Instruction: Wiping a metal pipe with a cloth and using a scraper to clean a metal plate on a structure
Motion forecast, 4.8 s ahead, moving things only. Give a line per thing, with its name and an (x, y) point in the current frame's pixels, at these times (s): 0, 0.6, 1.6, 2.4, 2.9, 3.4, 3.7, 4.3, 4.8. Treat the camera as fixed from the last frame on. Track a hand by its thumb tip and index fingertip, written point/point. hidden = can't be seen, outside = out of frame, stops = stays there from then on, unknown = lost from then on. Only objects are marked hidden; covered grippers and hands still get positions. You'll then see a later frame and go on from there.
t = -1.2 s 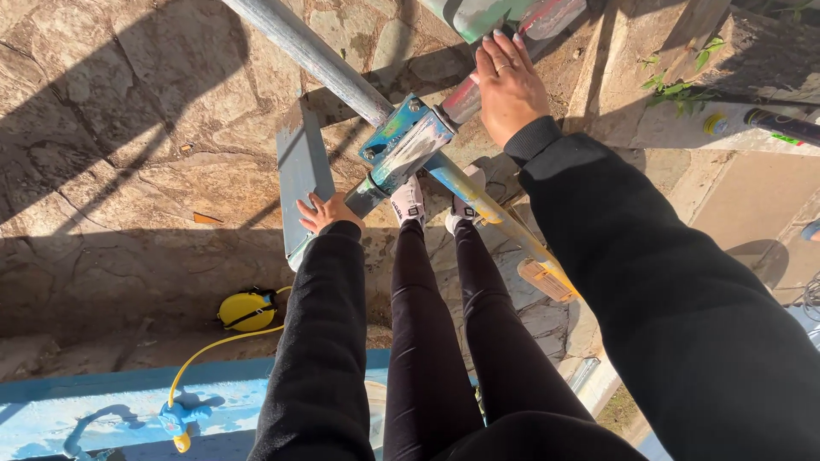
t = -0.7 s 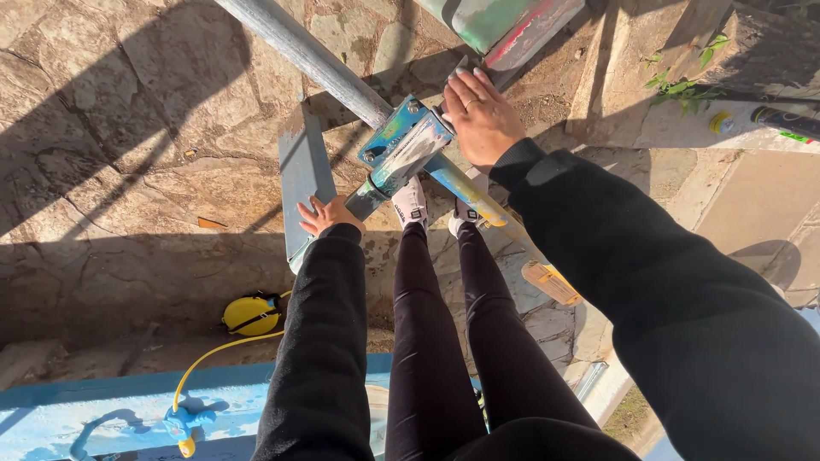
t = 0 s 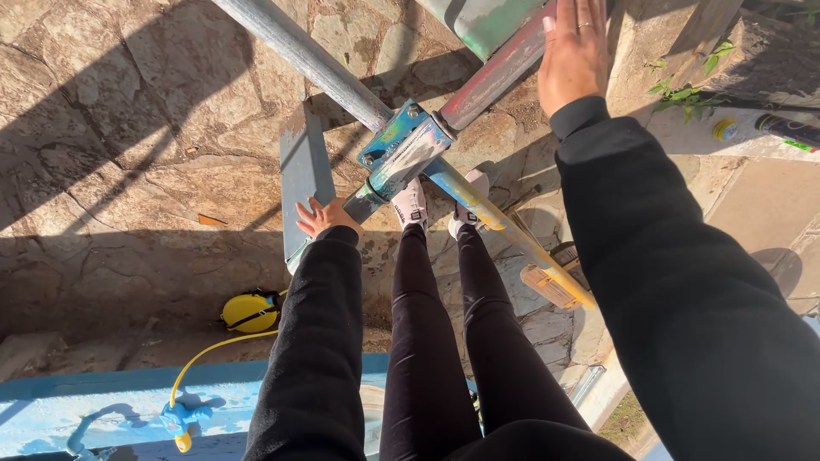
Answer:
dark gray abrasive cloth: (465, 87) (466, 88) (472, 91) (487, 86) (494, 83) (501, 79) (517, 65) (538, 31) (486, 60)
right hand: (542, 43)/(548, 1) (470, 119)/(467, 90) (473, 117)/(476, 85) (461, 113)/(498, 76) (497, 40)/(567, 24) (443, 96)/(512, 72) (459, 74)/(534, 52) (483, 60)/(548, 9) (431, 139)/(476, 61)

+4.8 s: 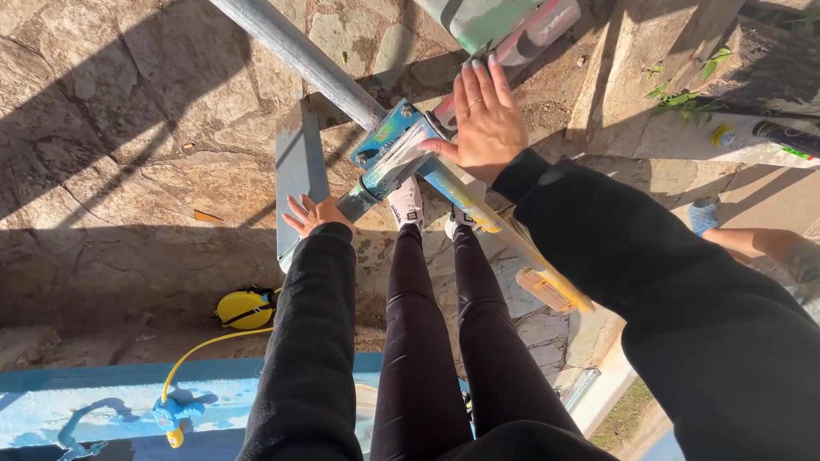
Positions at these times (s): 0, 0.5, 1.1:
dark gray abrasive cloth: (479, 64) (489, 59) (454, 91)
right hand: (423, 143)/(470, 65) (446, 136)/(482, 54) (433, 169)/(445, 85)

